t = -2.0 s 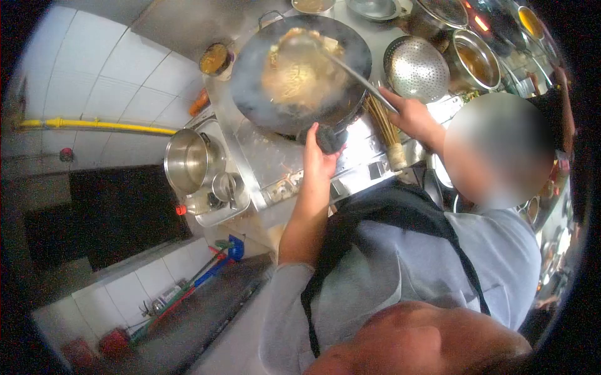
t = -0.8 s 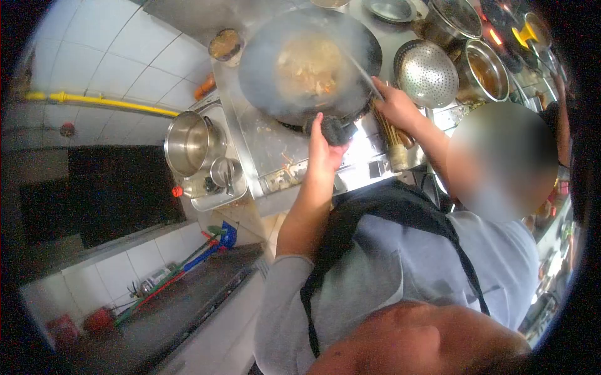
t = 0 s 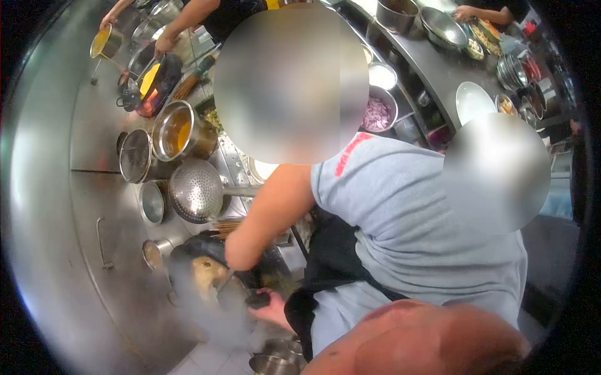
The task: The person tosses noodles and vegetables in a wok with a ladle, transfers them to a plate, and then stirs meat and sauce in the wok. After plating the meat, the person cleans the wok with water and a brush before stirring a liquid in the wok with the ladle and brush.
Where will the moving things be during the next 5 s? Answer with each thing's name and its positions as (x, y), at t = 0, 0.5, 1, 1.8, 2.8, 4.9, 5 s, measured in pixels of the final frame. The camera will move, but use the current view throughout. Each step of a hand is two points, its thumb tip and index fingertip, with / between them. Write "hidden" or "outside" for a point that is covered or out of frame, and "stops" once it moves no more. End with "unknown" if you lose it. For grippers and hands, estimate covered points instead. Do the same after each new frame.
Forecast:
black wok: (214, 279) (215, 287) (207, 286) (213, 290) stops
long steel ladle: (228, 277) (211, 270) (182, 271) (217, 287) (195, 277) (216, 286) (210, 286)
dark cloth: (258, 300) (257, 298) (244, 292) (253, 297) (255, 302) (263, 298) (250, 299)
noodles with vegetables: (208, 276) (210, 290) (211, 294) (206, 293) (209, 296) (211, 296) (217, 299)
left hand: (252, 303)/(253, 296) (247, 300)/(245, 292) (233, 298)/(233, 294) (240, 302)/(240, 295) (244, 304)/(244, 299) (248, 304)/(247, 299) (238, 304)/(239, 299)
right hand: (253, 258)/(246, 254) (227, 245)/(222, 248) (206, 255)/(187, 253) (222, 251)/(209, 259) (235, 252)/(215, 251) (211, 244)/(204, 252) (206, 246)/(200, 255)

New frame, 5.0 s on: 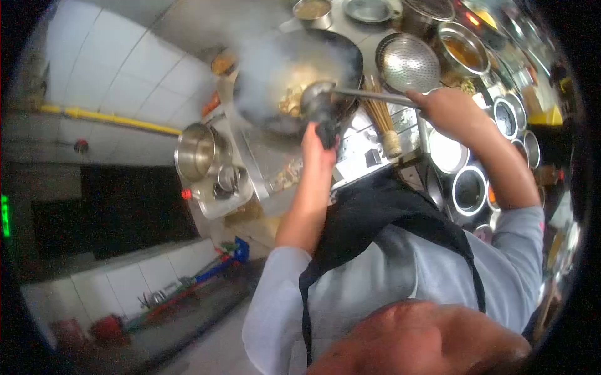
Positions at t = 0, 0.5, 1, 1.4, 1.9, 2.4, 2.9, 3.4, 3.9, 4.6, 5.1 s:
black wok: (299, 81) (301, 84) (301, 85) (302, 70) (302, 70) (302, 70) (301, 70) (301, 69) (303, 79) (303, 73) (302, 71)
long steel ladle: (368, 95) (369, 109) (361, 76) (336, 56) (346, 43) (333, 44) (358, 73) (346, 67) (359, 89) (352, 54) (344, 66)
dark cloth: (326, 133) (323, 146) (324, 144) (303, 138) (303, 232) (310, 158) (322, 119) (323, 118) (329, 132) (326, 121) (325, 121)
noodles with vegetables: (300, 88) (299, 82) (302, 86) (300, 70) (305, 77) (305, 77) (308, 75) (298, 74) (303, 89) (303, 78) (302, 79)
left hand: (317, 119)/(323, 119) (314, 131)/(321, 131) (316, 128)/(324, 130) (312, 131)/(307, 131) (310, 232)/(302, 235) (313, 151)/(311, 151) (301, 106)/(316, 102) (313, 105)/(319, 104) (321, 118)/(329, 116) (313, 105)/(319, 104) (312, 106)/(318, 106)
right hand: (432, 105)/(411, 90) (437, 125)/(422, 105) (412, 122)/(408, 102) (365, 79)/(361, 66) (381, 73)/(376, 54) (367, 71)/(360, 56) (414, 82)/(399, 67) (371, 79)/(366, 64) (418, 103)/(404, 87) (387, 83)/(383, 71) (378, 90)/(370, 77)

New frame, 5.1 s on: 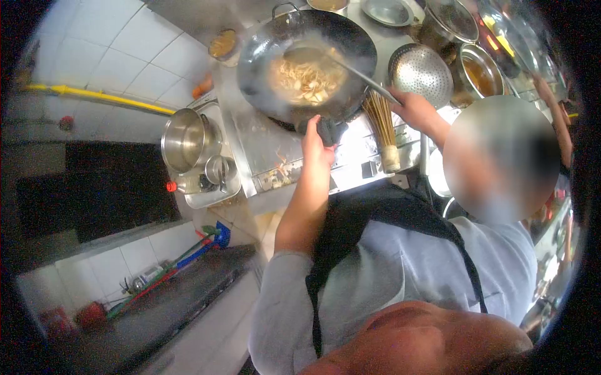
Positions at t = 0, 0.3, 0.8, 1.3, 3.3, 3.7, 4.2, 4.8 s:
black wok: (307, 67) (307, 68) (307, 67) (308, 67) (308, 80) (308, 68) (307, 67) (307, 74)
long steel ladle: (359, 75) (351, 60) (358, 78) (361, 81) (369, 92) (353, 63) (357, 56) (367, 87)
dark cloth: (328, 130) (329, 129) (329, 129) (327, 130) (332, 156) (327, 131) (326, 128) (331, 139)
noodles with vegetables: (306, 76) (308, 72) (310, 74) (310, 64) (309, 82) (308, 70) (308, 71) (313, 78)
left hand: (316, 113)/(322, 112) (313, 111)/(324, 109) (314, 112)/(325, 110) (313, 113)/(324, 110) (325, 142)/(331, 142) (315, 113)/(322, 114) (312, 110)/(322, 108) (323, 123)/(329, 124)
right hand: (391, 109)/(384, 91) (379, 83)/(376, 70) (405, 106)/(397, 85) (407, 104)/(398, 87) (419, 145)/(418, 126) (386, 96)/(386, 82) (395, 90)/(390, 72) (433, 125)/(422, 102)

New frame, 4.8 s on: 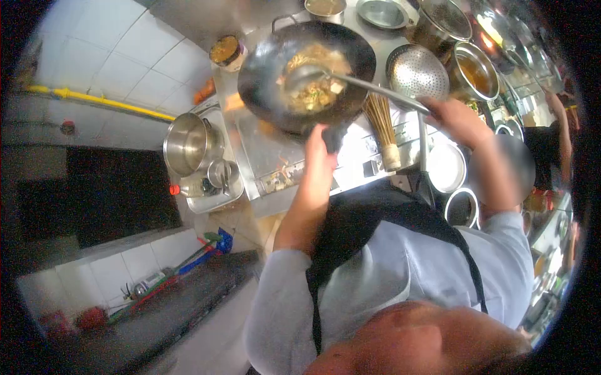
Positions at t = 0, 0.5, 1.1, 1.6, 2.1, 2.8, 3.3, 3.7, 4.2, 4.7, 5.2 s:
black wok: (307, 77) (310, 96) (310, 94) (308, 68) (308, 68) (310, 96) (314, 95) (309, 73) (308, 69) (307, 83) (309, 83)
long steel ladle: (366, 85) (363, 95) (370, 98) (344, 58) (392, 75) (381, 100) (375, 99) (366, 59) (363, 70) (366, 97) (370, 106)
dark cloth: (332, 138) (340, 178) (338, 181) (328, 132) (329, 132) (341, 171) (342, 177) (331, 132) (331, 130) (336, 141) (334, 141)
noodles with vegetables: (313, 80) (299, 62) (302, 65) (307, 72) (319, 77) (298, 58) (303, 62) (309, 77) (319, 75) (309, 79) (308, 75)
left hand: (325, 122)/(331, 124) (336, 164)/(337, 160) (333, 168)/(337, 167) (320, 116)/(325, 116) (322, 117)/(327, 115) (333, 155)/(339, 154) (340, 162)/(342, 162) (324, 115)/(328, 116) (321, 114)/(327, 113) (330, 128)/(335, 125) (325, 127)/(331, 128)
right hand: (430, 119)/(419, 98) (415, 131)/(410, 111) (417, 144)/(416, 124) (371, 85)/(368, 73) (458, 101)/(448, 84) (433, 137)/(429, 119) (419, 145)/(421, 130) (395, 98)/(396, 89) (417, 71)/(404, 58) (421, 116)/(416, 102) (426, 131)/(420, 113)

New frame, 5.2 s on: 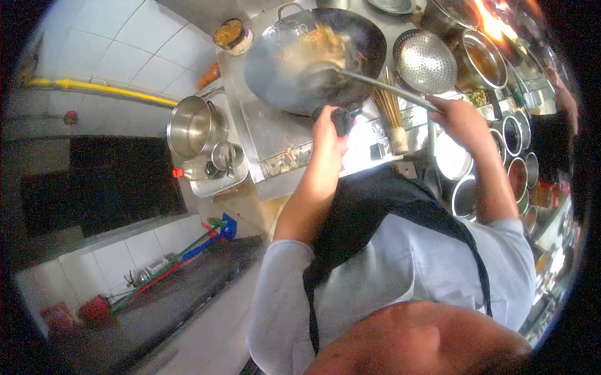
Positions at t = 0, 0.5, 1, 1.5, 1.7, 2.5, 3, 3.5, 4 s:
black wok: (316, 62) (314, 58) (313, 48) (316, 60) (316, 61) (320, 79) (325, 48) (330, 57) (320, 77)
long steel ladle: (377, 84) (383, 63) (348, 46) (392, 72) (385, 81) (380, 78) (354, 36) (409, 76) (386, 70)
dark cloth: (341, 121) (335, 122) (337, 109) (344, 127) (343, 125) (347, 170) (337, 111) (342, 132) (348, 165)
noodles with vegetables: (315, 53) (315, 60) (310, 49) (329, 51) (321, 58) (302, 31) (324, 48) (347, 43) (299, 20)
left hand: (332, 106)/(337, 108) (328, 105)/(332, 106) (325, 91)/(333, 94) (336, 111)/(343, 108) (336, 111)/(341, 109) (343, 151)/(344, 150) (331, 94)/(335, 95) (342, 108)/(345, 107) (346, 149)/(343, 146)
right hand: (435, 112)/(429, 93) (425, 113)/(426, 99) (376, 68)/(374, 53) (466, 89)/(450, 68) (445, 105)/(434, 86) (429, 121)/(427, 103) (382, 66)/(380, 54) (465, 101)/(454, 87) (441, 110)/(436, 91)

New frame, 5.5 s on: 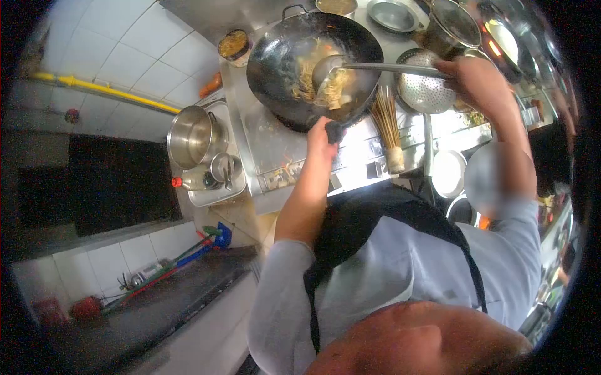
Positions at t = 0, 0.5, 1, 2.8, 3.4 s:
black wok: (315, 68) (317, 92) (320, 84) (318, 93) (317, 82)
long steel ladle: (387, 67) (366, 90) (372, 93) (387, 104) (389, 87)
dark cloth: (333, 131) (343, 172) (344, 164) (344, 163) (333, 146)
noodles with vegetables: (321, 78) (304, 65) (315, 66) (308, 58) (312, 75)
left hand: (328, 115)/(333, 119) (341, 158)/(342, 157) (346, 151)/(345, 151) (337, 149)/(340, 150) (329, 131)/(331, 133)
right hand: (454, 79)/(441, 62) (419, 123)/(415, 105) (420, 129)/(420, 112) (446, 136)/(440, 120) (439, 134)/(437, 117)

